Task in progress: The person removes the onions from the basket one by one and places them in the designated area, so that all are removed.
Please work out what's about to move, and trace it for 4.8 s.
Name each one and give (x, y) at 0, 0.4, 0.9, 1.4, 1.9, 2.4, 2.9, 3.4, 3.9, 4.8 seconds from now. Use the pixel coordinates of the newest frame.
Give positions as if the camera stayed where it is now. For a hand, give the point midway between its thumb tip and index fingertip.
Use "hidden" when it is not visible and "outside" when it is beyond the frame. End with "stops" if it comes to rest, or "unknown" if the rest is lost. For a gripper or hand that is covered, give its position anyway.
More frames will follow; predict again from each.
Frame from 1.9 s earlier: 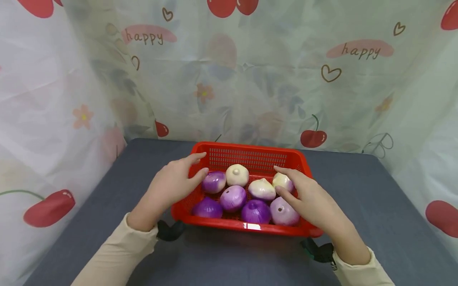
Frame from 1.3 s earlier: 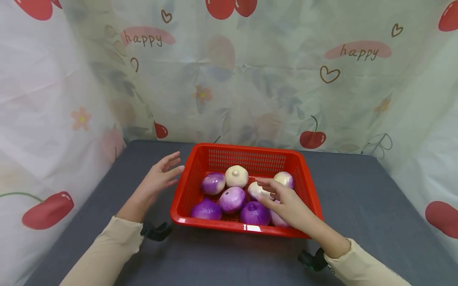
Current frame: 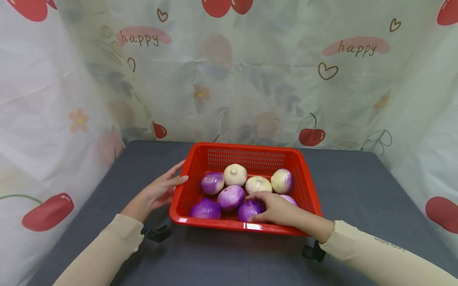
deep purple onion: (251, 212) (251, 213) (253, 210) (285, 167) (329, 151) (323, 172) stops
right hand: (245, 206) (244, 208) (247, 204) (281, 164) (325, 147) (317, 166) stops

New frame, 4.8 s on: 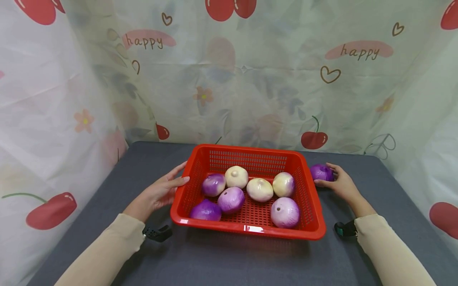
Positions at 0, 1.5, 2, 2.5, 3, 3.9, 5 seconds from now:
purple onion with pale base: (285, 212) (285, 212) (283, 212) (275, 217) (273, 215) (312, 164) (354, 165)
right hand: (317, 170) (274, 189) (268, 197) (263, 208) (263, 212) (304, 160) (350, 161)

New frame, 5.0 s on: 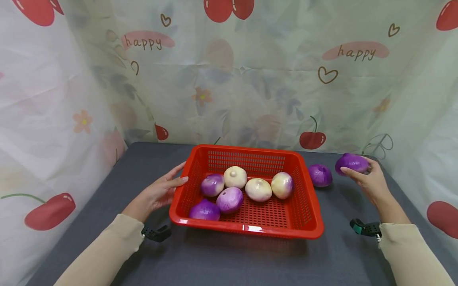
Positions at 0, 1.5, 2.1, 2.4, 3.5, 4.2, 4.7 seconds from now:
purple onion with pale base: (351, 164) (344, 177) stops
right hand: (348, 161) (344, 176) (343, 176) unknown

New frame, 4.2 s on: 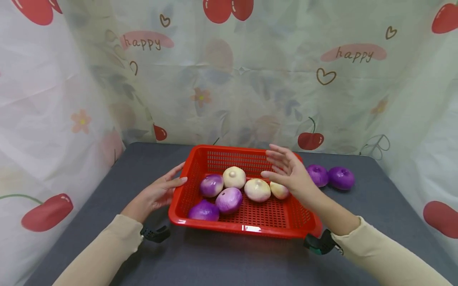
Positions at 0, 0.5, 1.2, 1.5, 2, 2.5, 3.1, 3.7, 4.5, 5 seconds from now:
purple onion with lilac base: (229, 200) (229, 200) (230, 200) (232, 204) (233, 210) (235, 211) (236, 193) (245, 185) (326, 140) (353, 146)
right hand: (266, 158) (236, 189) (230, 196) (229, 200) (230, 206) (231, 207) (231, 191) (242, 184) (320, 143) (347, 145)

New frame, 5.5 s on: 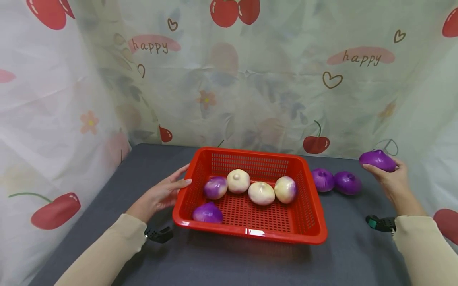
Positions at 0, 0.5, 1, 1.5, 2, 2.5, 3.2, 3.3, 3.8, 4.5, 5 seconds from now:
purple onion with lilac base: (378, 161) (380, 175) (376, 185) stops
right hand: (368, 158) (378, 174) (376, 183) unknown

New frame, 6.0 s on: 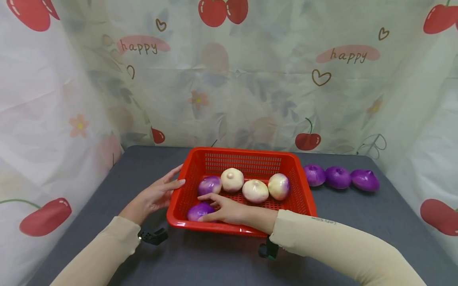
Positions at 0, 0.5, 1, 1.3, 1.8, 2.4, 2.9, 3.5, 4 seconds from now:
violet onion: (201, 214) (201, 213) (203, 209) (209, 199) (260, 163) (324, 161) (331, 180) (325, 191) (322, 194)
right hand: (201, 205) (201, 208) (205, 202) (211, 194) (260, 161) (324, 158) (328, 177) (322, 188) (319, 192)

